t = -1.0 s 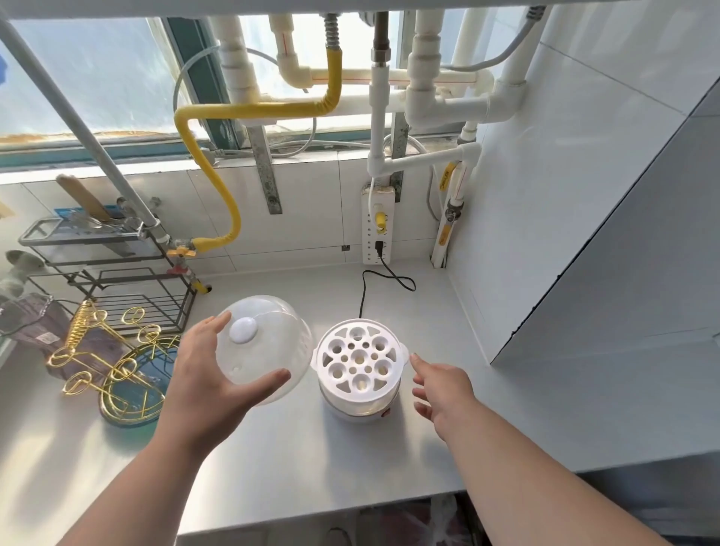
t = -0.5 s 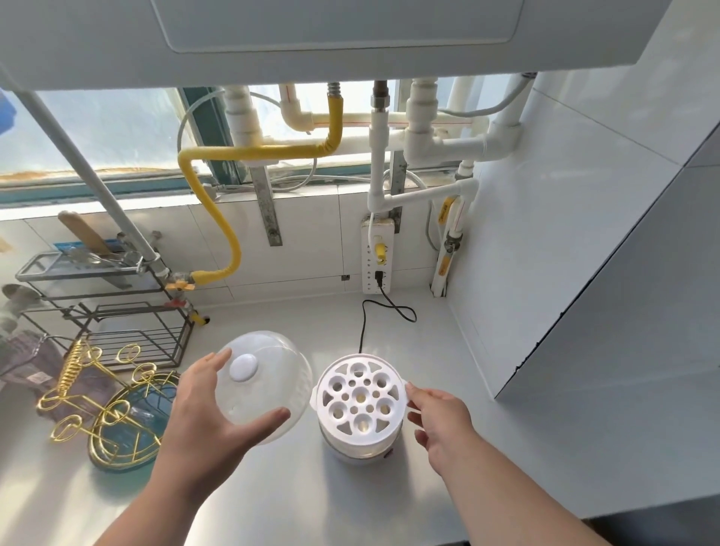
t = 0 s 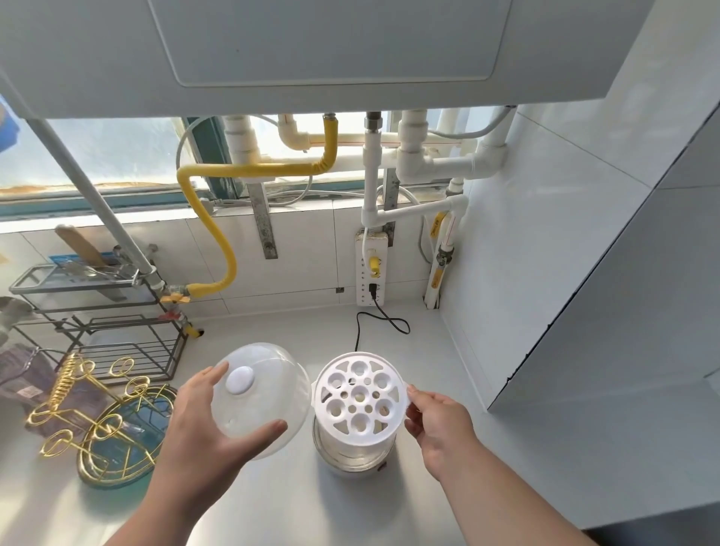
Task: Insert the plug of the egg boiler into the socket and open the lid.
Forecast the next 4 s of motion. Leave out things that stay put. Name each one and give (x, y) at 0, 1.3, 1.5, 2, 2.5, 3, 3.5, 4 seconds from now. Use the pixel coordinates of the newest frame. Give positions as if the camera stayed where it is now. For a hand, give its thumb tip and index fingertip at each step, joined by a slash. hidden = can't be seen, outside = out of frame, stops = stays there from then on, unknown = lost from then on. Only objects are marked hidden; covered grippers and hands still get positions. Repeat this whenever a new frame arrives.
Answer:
clear domed lid with white knob: (260, 399) (361, 413) (361, 415) stops
white egg tray steamer tier: (359, 397) (486, 442) (484, 441) (467, 432) (365, 474) (255, 470) (236, 457) (239, 461)
left hand: (282, 431)/(232, 363) (390, 454)/(343, 379) (390, 456)/(342, 380) (359, 418)/(316, 382) (286, 475)/(298, 470) (184, 484)/(192, 473) (177, 487)/(196, 457) (182, 492)/(198, 462)
right hand: (405, 393)/(409, 401) (544, 459)/(542, 460) (541, 458)/(539, 459) (525, 445)/(523, 445) (428, 461)/(432, 470) (315, 456)/(311, 461) (287, 443)/(284, 449) (289, 446)/(283, 454)

